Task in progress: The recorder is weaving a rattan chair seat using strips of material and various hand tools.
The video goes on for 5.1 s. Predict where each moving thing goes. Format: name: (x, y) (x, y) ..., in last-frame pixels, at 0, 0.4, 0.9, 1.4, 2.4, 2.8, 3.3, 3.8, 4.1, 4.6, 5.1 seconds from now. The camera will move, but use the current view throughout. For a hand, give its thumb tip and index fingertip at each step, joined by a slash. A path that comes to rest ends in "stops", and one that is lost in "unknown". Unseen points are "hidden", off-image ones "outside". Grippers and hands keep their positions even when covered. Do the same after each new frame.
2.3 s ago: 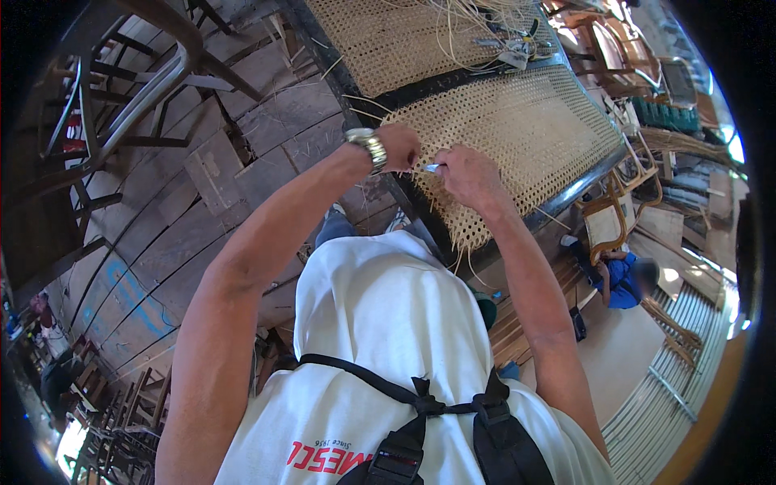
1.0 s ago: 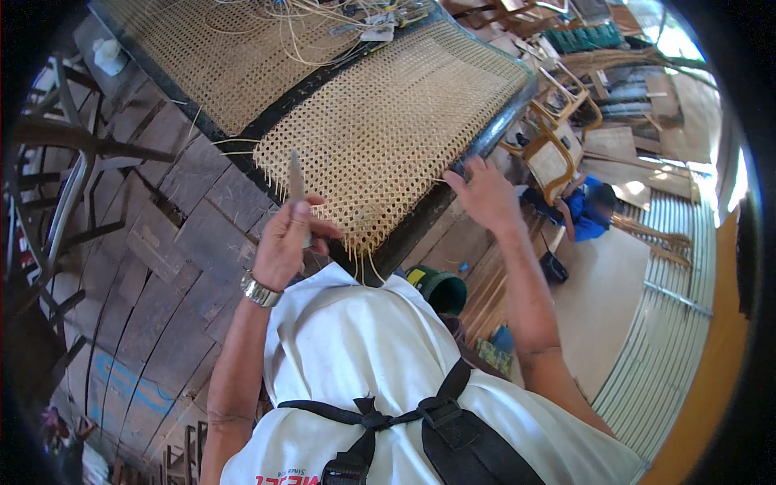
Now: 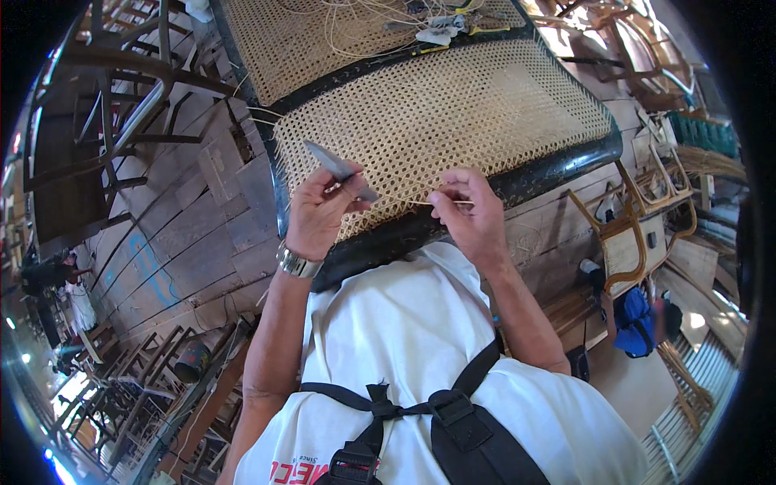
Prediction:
small metal knife: (339, 170) (382, 164) (397, 176) (369, 166) (408, 191) (418, 204) (424, 208) (346, 221) (350, 198) (416, 198) (394, 180)
black and yellow screwdriver: hidden hidden hidden hidden hidden hidden (445, 46) (491, 71) (521, 91) (571, 132) (488, 176)
thin rattan strand: (427, 202) (436, 202) (445, 196) (425, 231) (416, 216) (413, 218) hidden hidden hidden hidden hidden
left hand: (354, 179)/(355, 168) (406, 168)/(405, 165) (418, 181)/(415, 179) (388, 160)/(395, 158) (407, 202)/(412, 194) (403, 204)/(407, 196) (406, 211)/(410, 201) (360, 250)/(342, 208) (353, 207)/(346, 194) (415, 205)/(411, 195) (401, 187)/(396, 185)
right hand: (438, 195)/(442, 191) (452, 209)/(454, 209) (456, 203)/(459, 205) (439, 270)/(442, 268) (427, 215)/(426, 204) (456, 210)/(460, 201) (465, 203)/(468, 196) (431, 61)/(433, 52) (435, 56)/(430, 43) (580, 131)/(573, 121) (490, 122)/(489, 157)

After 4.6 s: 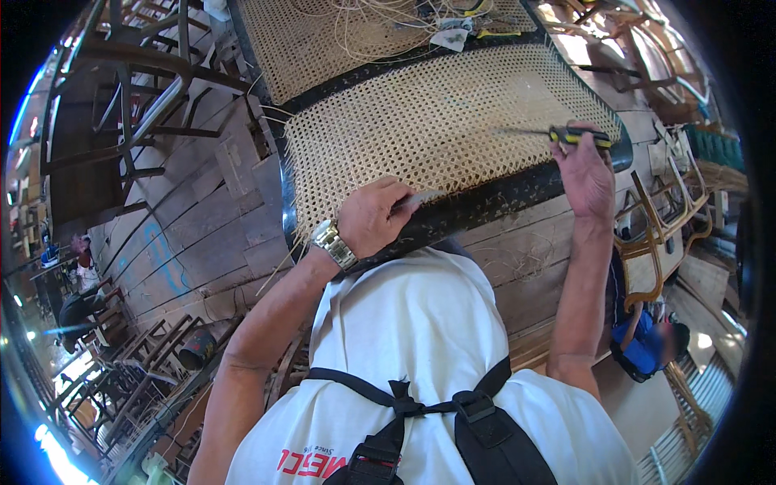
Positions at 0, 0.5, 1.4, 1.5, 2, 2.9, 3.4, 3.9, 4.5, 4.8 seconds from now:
small metal knife: (415, 200) (394, 182) (391, 180) (397, 184) (425, 203) (392, 184) (394, 173) (390, 182) (392, 170) (397, 174)
black and yellow screwdriver: (567, 135) (476, 177) (394, 243) (416, 209) (603, 258) (569, 250) (562, 251) (488, 188) (396, 251) (409, 225)
left hand: (413, 207)/(410, 197) (400, 189)/(396, 187) (398, 192)/(407, 188) (412, 199)/(417, 195) (406, 203)/(404, 196) (410, 202)/(399, 197) (407, 203)/(400, 198) (405, 201)/(398, 197) (398, 203)/(400, 195) (400, 204)/(406, 197)
right hand: (580, 135)/(574, 124) (484, 125)/(484, 160) (370, 207)/(390, 222) (370, 202)/(390, 217) (633, 206)/(615, 235) (566, 206)/(560, 235) (562, 199)/(551, 231) (478, 143)/(481, 176) (376, 216)/(388, 227) (373, 213)/(398, 224)

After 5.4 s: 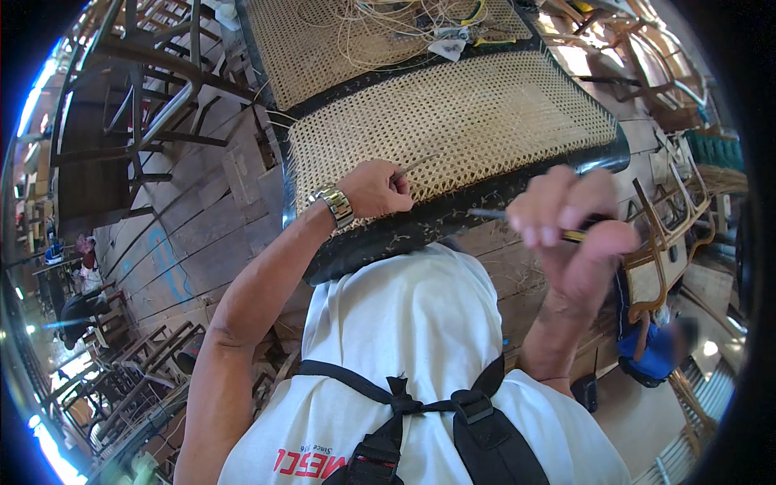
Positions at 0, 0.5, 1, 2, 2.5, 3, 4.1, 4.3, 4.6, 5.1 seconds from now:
small metal knife: (411, 167) (390, 188) (389, 188) (414, 158) (398, 181) (400, 167) (404, 171) (408, 166) stops
black and yellow screwdriver: (555, 227) (512, 196) (482, 181) (407, 218) (510, 222) (476, 178) (451, 151) (383, 224) (418, 209) (472, 189)
right hand: (637, 236)/(567, 221) (529, 154)/(504, 184) (472, 149)/(459, 183) (392, 202)/(418, 220) (526, 167)/(512, 197) (471, 135)/(468, 166) (441, 117)/(443, 149) (366, 181)/(389, 199) (369, 191)/(390, 203) (489, 130)/(470, 170)

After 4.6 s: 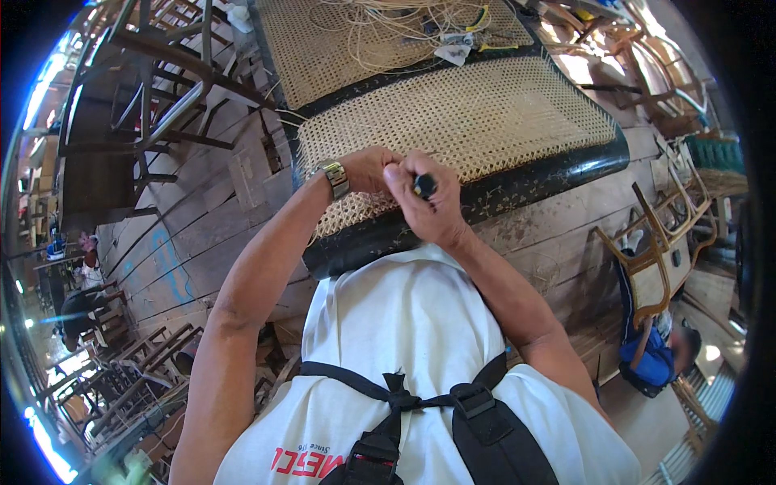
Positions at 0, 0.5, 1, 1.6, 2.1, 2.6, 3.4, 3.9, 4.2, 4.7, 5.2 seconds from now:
small metal knife: (413, 162) (414, 160) (410, 161) (342, 130) (352, 165) (352, 172) (432, 190) (291, 157) (315, 151) (382, 184) (439, 213)
black and yellow screwdriver: (423, 186) (477, 156) (462, 163) (420, 198) (436, 193) (458, 186) (388, 102) (404, 53) stops
left hand: (403, 191)/(406, 184) (414, 193)/(407, 185) (418, 196)/(409, 185) (354, 144)/(355, 151) (350, 175)/(355, 184) (355, 183)/(353, 190) (425, 202)/(414, 196) (295, 165)/(301, 161) (304, 160)/(306, 159) (379, 197)/(375, 197) (440, 229)/(434, 222)
right hand: (375, 181)/(395, 192) (487, 118)/(471, 157) (449, 130)/(448, 169) (385, 191)/(408, 200) (353, 165)/(369, 163) (419, 189)/(426, 207) (392, 107)/(386, 92) (364, 186)/(365, 150) (428, 158)/(422, 130) (533, 131)/(535, 109) (447, 150)/(443, 134)

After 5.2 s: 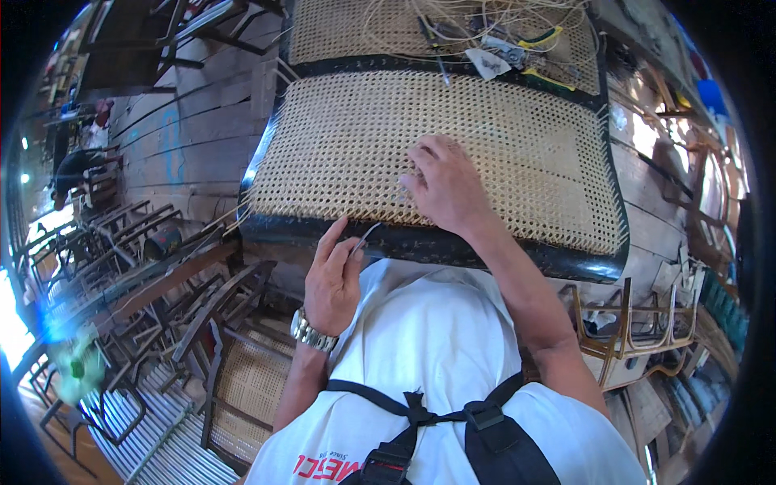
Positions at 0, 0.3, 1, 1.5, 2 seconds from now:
small metal knife: (364, 238) (339, 236) (375, 163) (370, 156) (373, 155)
left hand: (355, 254)/(356, 244) (336, 246)/(343, 235) (352, 170)/(357, 154) (353, 169)/(358, 146) (362, 168)/(365, 155)
right hand: (408, 175)/(414, 155) (397, 174)/(401, 169) (478, 188)/(492, 154) (453, 56)/(456, 46) outside

